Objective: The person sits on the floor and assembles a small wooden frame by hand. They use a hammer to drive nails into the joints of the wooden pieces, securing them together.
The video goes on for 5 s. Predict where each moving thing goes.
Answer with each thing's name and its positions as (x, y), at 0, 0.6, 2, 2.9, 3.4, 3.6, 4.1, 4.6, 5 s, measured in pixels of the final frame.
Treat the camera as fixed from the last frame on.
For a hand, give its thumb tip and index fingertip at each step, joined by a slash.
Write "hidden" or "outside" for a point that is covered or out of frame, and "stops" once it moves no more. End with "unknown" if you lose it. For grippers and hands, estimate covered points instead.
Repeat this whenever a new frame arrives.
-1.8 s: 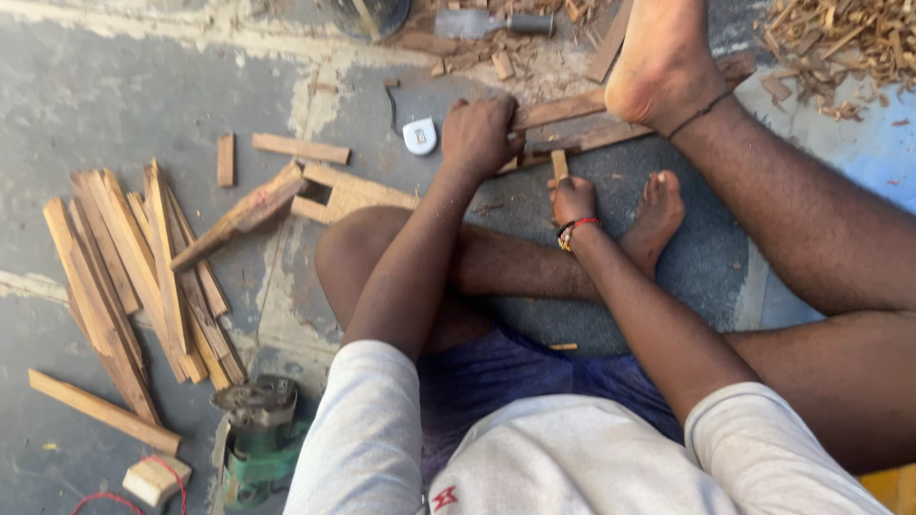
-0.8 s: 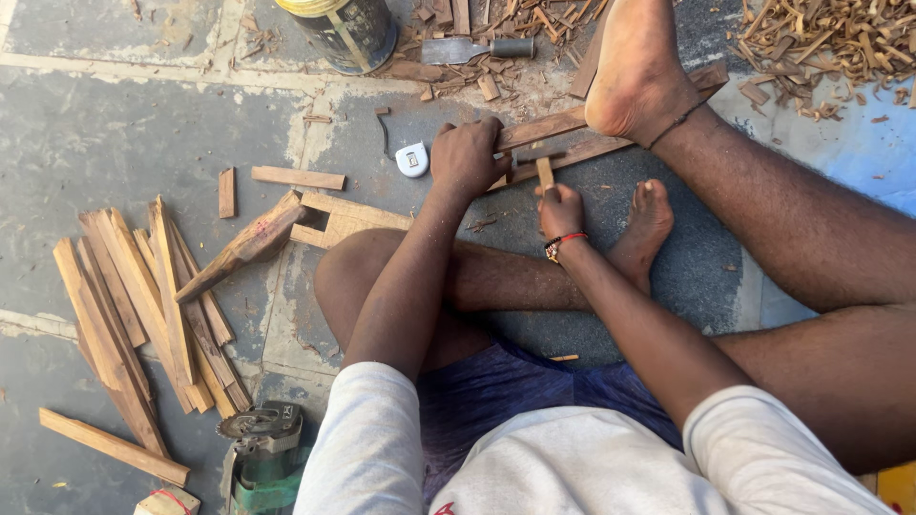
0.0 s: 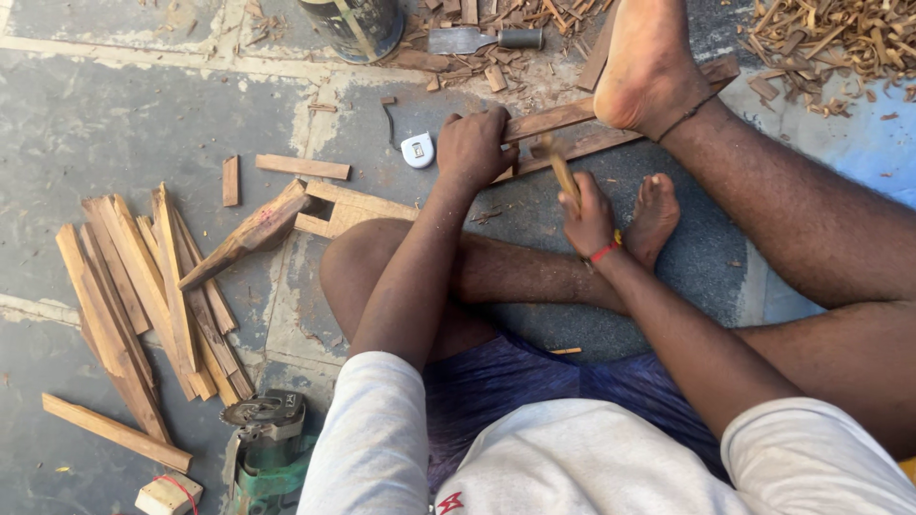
small hammer with wooden handle: (564, 175) (552, 178) (544, 174) (546, 182) (585, 168) (583, 175) (584, 174) (590, 180) (567, 206)
left hand: (509, 149)/(499, 130) (508, 152)/(498, 137) (508, 152)/(499, 136) (510, 155)/(498, 140) (533, 168)/(541, 151) (524, 215)/(530, 218) (529, 220)/(527, 223) (560, 197)/(574, 187) (508, 143)/(514, 139)
right hand: (557, 188)/(566, 175) (575, 179)/(566, 165) (567, 179)/(560, 167) (568, 184)/(558, 171) (603, 192)/(596, 168) (606, 191)/(596, 174) (601, 191)/(596, 177) (596, 186)/(591, 181) (583, 221)/(587, 217)

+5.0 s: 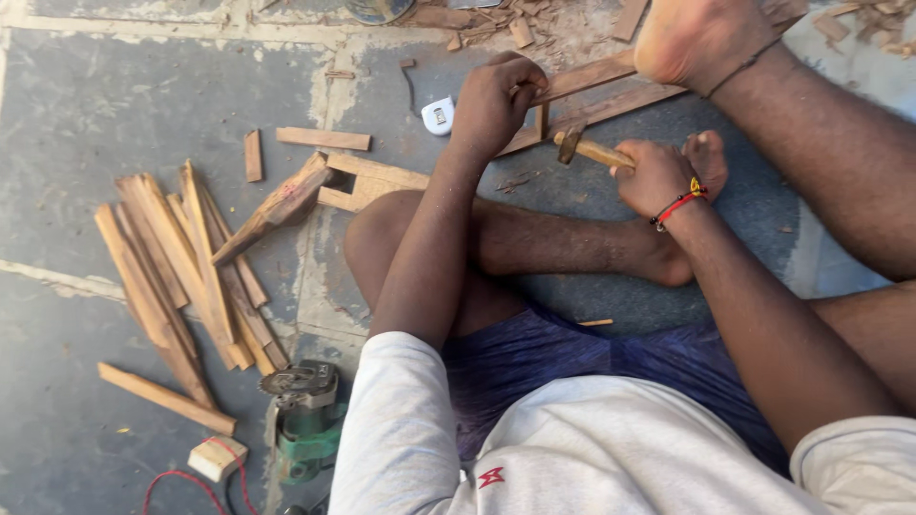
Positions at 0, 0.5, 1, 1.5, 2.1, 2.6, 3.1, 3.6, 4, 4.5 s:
small hammer with wooden handle: (597, 153) (614, 120) (604, 85) (575, 87) (575, 89) (594, 65) (576, 91) (572, 75) (578, 56) (586, 55)
rectangular wooden frame: (618, 86) (623, 81) (619, 81) (618, 80) (617, 84) (596, 96) (616, 81) (602, 93) stops
left hand: (532, 86)/(539, 80) (538, 84)/(538, 84) (540, 84)/(535, 63) (533, 87)/(519, 57) (530, 89)/(518, 64) (495, 81)/(496, 67) (503, 85)/(503, 94) stops
right hand: (614, 168)/(618, 163) (626, 149)/(614, 150) (609, 122)/(601, 107) (594, 116)/(599, 80) (595, 123)/(596, 86) (603, 108)/(611, 67) (591, 124)/(596, 80) (588, 112)/(589, 59) (599, 100)/(602, 49) (603, 101)/(605, 46)

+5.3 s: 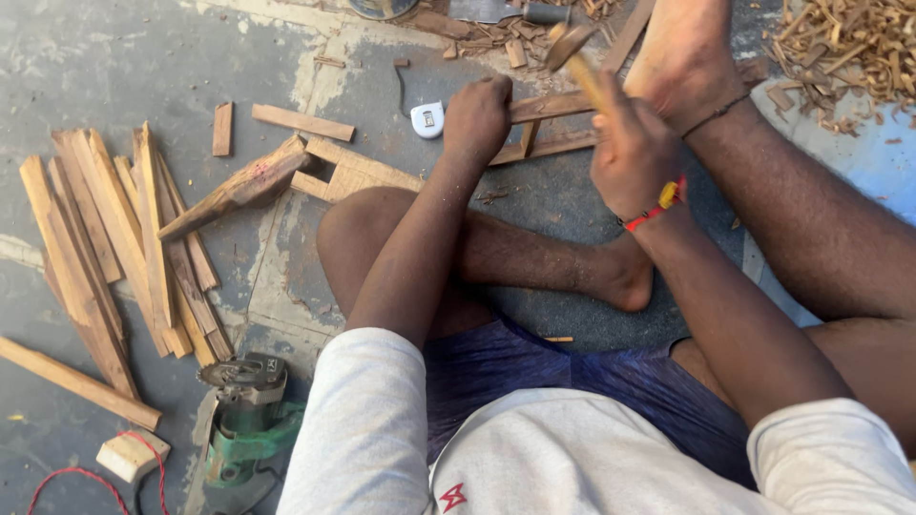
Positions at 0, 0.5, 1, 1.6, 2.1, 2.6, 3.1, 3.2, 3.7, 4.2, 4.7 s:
small hammer with wooden handle: (590, 83) (609, 70) (673, 75) (678, 107) (689, 110) (581, 168) (568, 153) (565, 159) (565, 148) (565, 147) (567, 131)
rectangular wooden frame: (587, 120) (593, 117) (599, 115) (596, 116) (600, 115) (608, 100) stops
left hand: (501, 93)/(503, 100) (498, 92)/(500, 98) (497, 94)/(498, 101) (499, 92)/(499, 100) (502, 97)/(506, 100) (508, 88)/(513, 82) (533, 113)/(522, 89) stops
right hand: (603, 120)/(614, 67) (617, 119)/(632, 73) (653, 112)/(689, 58) (642, 97)/(661, 60) (635, 90)/(651, 85) (587, 183)/(578, 196) (567, 169)/(554, 184) (567, 166)/(556, 181) (568, 161)/(554, 175) (566, 156)/(552, 167) (568, 143)/(556, 153)

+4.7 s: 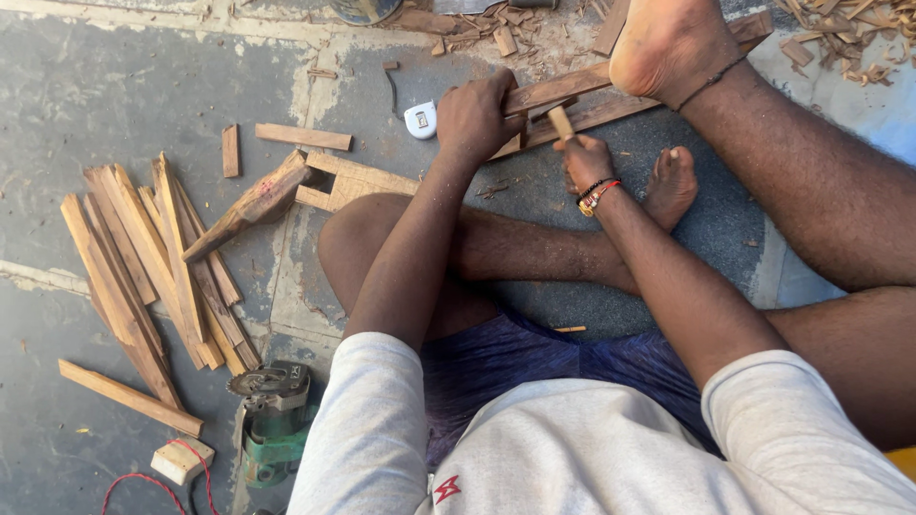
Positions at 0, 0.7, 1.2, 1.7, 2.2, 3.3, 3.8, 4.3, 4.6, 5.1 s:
small hammer with wooden handle: (563, 126) (571, 155) (677, 304) (734, 468) (653, 288) (625, 174) (634, 155) stops
rectangular wooden frame: (598, 97) (592, 91) (603, 90) (597, 87) (606, 66) (585, 45) outside (489, 6) (510, 89) (526, 94)
left hand: (520, 120)/(505, 97) (494, 105)/(502, 91) (509, 89)/(508, 75) (496, 100)/(500, 69) (493, 89)/(505, 56) (463, 80)/(475, 61) (501, 38)/(502, 2) (572, 100)/(568, 99) (582, 130)/(584, 147) (575, 138)/(574, 139)
right hand: (567, 137)/(556, 149) (577, 163)/(588, 172) (708, 327)/(702, 310) (774, 505)/(744, 450) (688, 303)/(663, 304) (658, 166)/(651, 180) (649, 78)/(640, 81) (697, 13)/outside (696, 42)/(675, 17) (687, 68)/(671, 45)

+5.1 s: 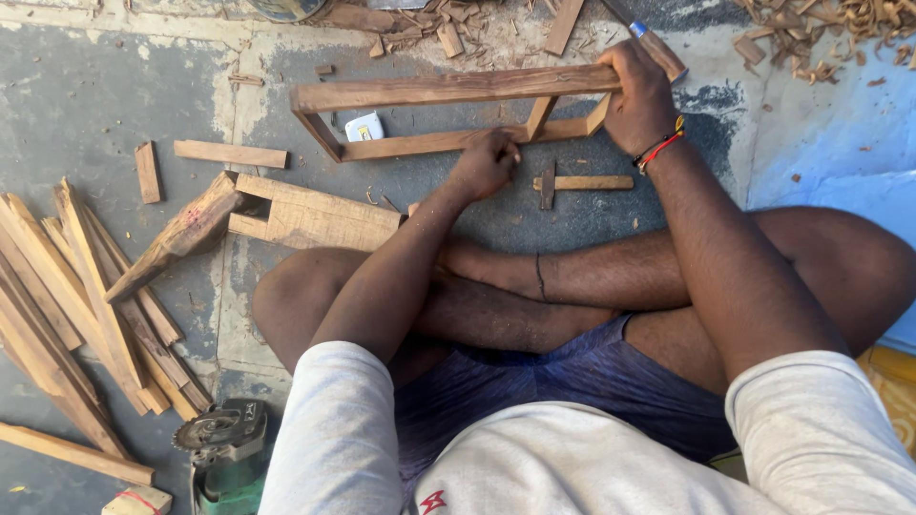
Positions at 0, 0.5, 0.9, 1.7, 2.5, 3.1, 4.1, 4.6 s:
rectangular wooden frame: (458, 113) (451, 160) (459, 172) (464, 167) (461, 102) (457, 105) (455, 109) (462, 130)
left hand: (513, 155)/(513, 155) (528, 186)/(543, 159) (507, 205)/(528, 141) (498, 229)/(505, 212) (493, 79)/(501, 42) (494, 77)/(498, 42) (490, 89)/(498, 55) (420, 142)/(421, 91)
right hand: (622, 89)/(605, 67) (597, 143)/(589, 121) (600, 201)/(600, 178) (598, 227)/(596, 214) (602, 65)/(609, 27) (609, 57)/(605, 38) (573, 138)/(572, 112) (574, 152)/(579, 128)

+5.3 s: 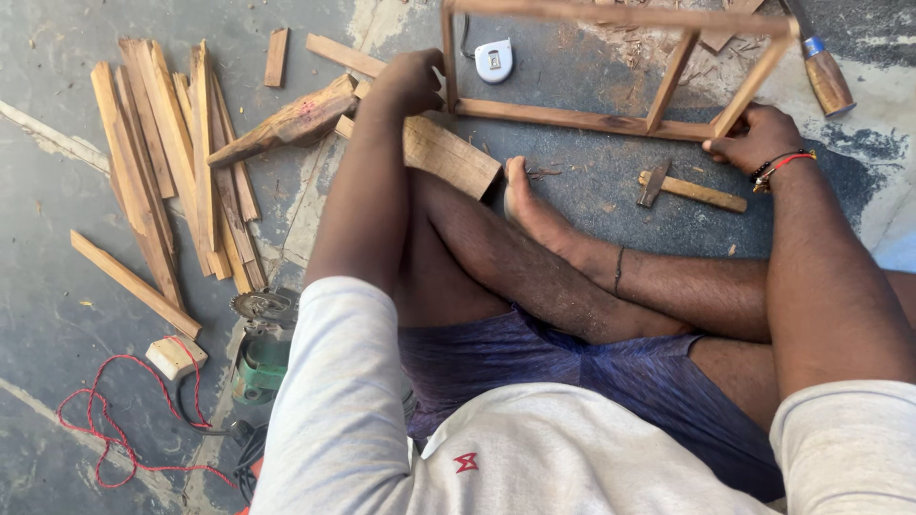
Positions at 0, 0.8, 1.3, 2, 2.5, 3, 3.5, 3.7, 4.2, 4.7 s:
rectangular wooden frame: (608, 69) (609, 57) (594, 48) (597, 47) (595, 41) (583, 32) (572, 27) (572, 29) (587, 40) (615, 36)
left hand: (440, 106)/(443, 75) (449, 93)/(448, 76) (443, 82)/(443, 65) (443, 81)/(446, 64) (472, 95)/(480, 2) (471, 4)/outside outside outside outside outside
right hand: (708, 149)/(720, 133) (725, 119)/(723, 124) (726, 131)/(719, 133) (721, 124)/(722, 125) (661, 119)/(663, 113) (693, 87)/(718, 47) (693, 86)/(710, 46) (695, 82)/(709, 41) (731, 48)/(728, 21) (816, 23)/(826, 10)

